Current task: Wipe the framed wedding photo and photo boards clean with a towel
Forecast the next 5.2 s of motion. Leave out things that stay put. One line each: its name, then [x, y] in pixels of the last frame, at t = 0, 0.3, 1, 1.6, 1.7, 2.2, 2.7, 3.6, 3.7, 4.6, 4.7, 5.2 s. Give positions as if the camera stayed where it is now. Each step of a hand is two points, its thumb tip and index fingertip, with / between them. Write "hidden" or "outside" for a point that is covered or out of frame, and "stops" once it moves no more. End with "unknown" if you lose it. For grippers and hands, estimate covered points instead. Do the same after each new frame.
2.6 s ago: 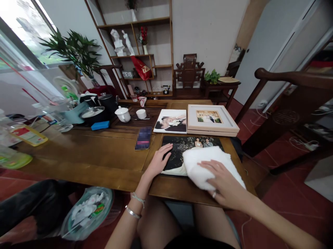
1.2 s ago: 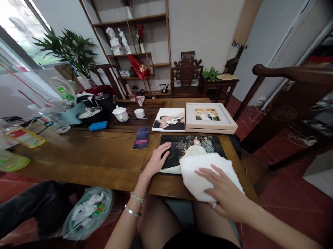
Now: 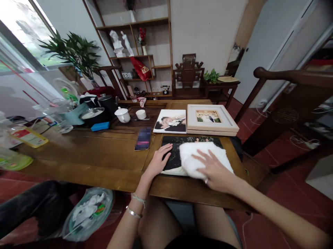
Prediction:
white folded towel: [204, 158] [204, 153] [204, 145] [203, 148] [209, 141] [204, 157] [196, 169] [198, 148] [196, 152] [177, 139] [187, 140] [189, 152]
right hand: [206, 177]/[195, 172] [206, 168]/[196, 164] [201, 158]/[193, 153] [204, 162]/[197, 158] [209, 155]/[202, 151] [208, 174]/[198, 170] [198, 188]/[185, 182] [184, 161]/[181, 153] [182, 167]/[178, 159] [173, 144]/[168, 140] [182, 148]/[177, 144] [179, 166]/[176, 159]

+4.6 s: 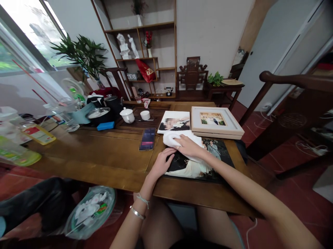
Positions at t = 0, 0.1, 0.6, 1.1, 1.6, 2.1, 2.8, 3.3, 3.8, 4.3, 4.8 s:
white folded towel: [182, 140] [191, 142] [194, 154] [222, 155] [204, 173] [201, 156] [193, 143] [224, 151] [222, 155] [192, 178] [197, 170]
right hand: [177, 146]/[173, 141] [187, 150]/[181, 145] [184, 168]/[180, 160] [216, 170]/[207, 164] [210, 195]/[194, 188] [198, 173]/[187, 166] [185, 152]/[181, 147] [217, 164]/[209, 157] [217, 170]/[208, 163] [181, 197]/[176, 188] [188, 186]/[182, 177]

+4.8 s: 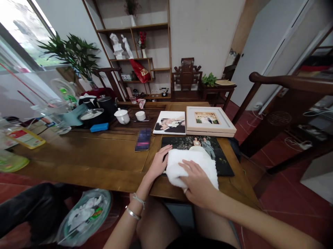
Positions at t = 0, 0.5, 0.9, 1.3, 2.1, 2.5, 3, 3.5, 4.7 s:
white folded towel: [192, 168] [178, 141] [219, 153] [195, 161] [195, 162] [223, 153] [208, 149] [193, 170] [212, 164]
right hand: [184, 184]/[178, 175] [170, 146]/[167, 144] [211, 161]/[205, 155] [192, 178]/[184, 172] [191, 180]/[183, 174] [212, 163]/[207, 158] [204, 163]/[195, 156] [187, 191]/[181, 183] [211, 182]/[203, 176]

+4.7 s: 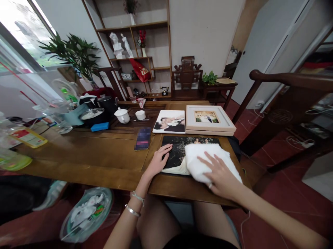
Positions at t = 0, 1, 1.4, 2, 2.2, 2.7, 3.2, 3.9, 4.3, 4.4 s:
white folded towel: [211, 163] [208, 143] [197, 172] [192, 171] [196, 154] [190, 171] [185, 165] [186, 141] [209, 142] [217, 144]
left hand: [169, 153]/[174, 147] [169, 153]/[175, 148] [169, 153]/[174, 148] [169, 154]/[175, 148] [169, 153]/[175, 148] [170, 155]/[175, 149] [167, 150]/[173, 145] [173, 157]/[174, 148] stops
right hand: [210, 181]/[201, 175] [203, 157]/[197, 150] [191, 192]/[183, 182] [185, 193]/[179, 183] [188, 168]/[182, 161] [180, 191]/[175, 181] [171, 179]/[171, 171] [174, 144]/[174, 143] [201, 150]/[198, 148] [208, 151]/[206, 150]

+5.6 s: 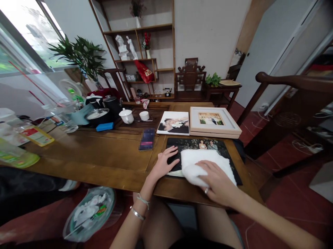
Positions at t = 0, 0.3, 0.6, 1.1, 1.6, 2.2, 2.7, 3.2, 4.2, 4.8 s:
white folded towel: [207, 167] [220, 149] [205, 174] [215, 153] [214, 147] [186, 162] [202, 172] [269, 160] hidden [222, 165]
large dark wedding photo board with white back: [197, 158] [197, 158] [198, 158] [197, 158] [197, 158] [198, 159] [199, 165] [219, 140] [194, 165] [193, 161]
left hand: [179, 160]/[181, 152] [180, 159]/[181, 151] [179, 159]/[181, 152] [179, 159]/[181, 152] [179, 160]/[180, 152] [159, 144]/[160, 139] [152, 148]/[154, 141] [179, 166]/[174, 158] [170, 154]/[168, 155] [174, 154]/[166, 150]
right hand: [204, 185]/[195, 178] [212, 159]/[207, 155] [203, 194]/[198, 190] [209, 166]/[201, 160] [209, 161]/[202, 156] [183, 182]/[175, 176] [203, 185]/[189, 170] [231, 154]/[246, 139] unknown

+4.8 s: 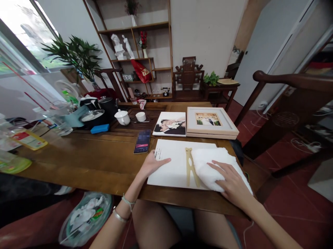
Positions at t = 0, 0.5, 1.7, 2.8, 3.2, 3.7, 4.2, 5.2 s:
white folded towel: [219, 168] [218, 168] [216, 161] [215, 160] [218, 163] [209, 150] [194, 157] [185, 181]
left hand: [169, 157]/[161, 152] [170, 158]/[163, 157] [165, 155]/[169, 148] stops
right hand: [220, 181]/[216, 186] [221, 183]/[212, 184] [217, 179]/[205, 173] [216, 177]/[206, 171] [218, 180]/[204, 172] [205, 163]/[195, 155] [191, 173]/[181, 165] [169, 199]/[165, 188]

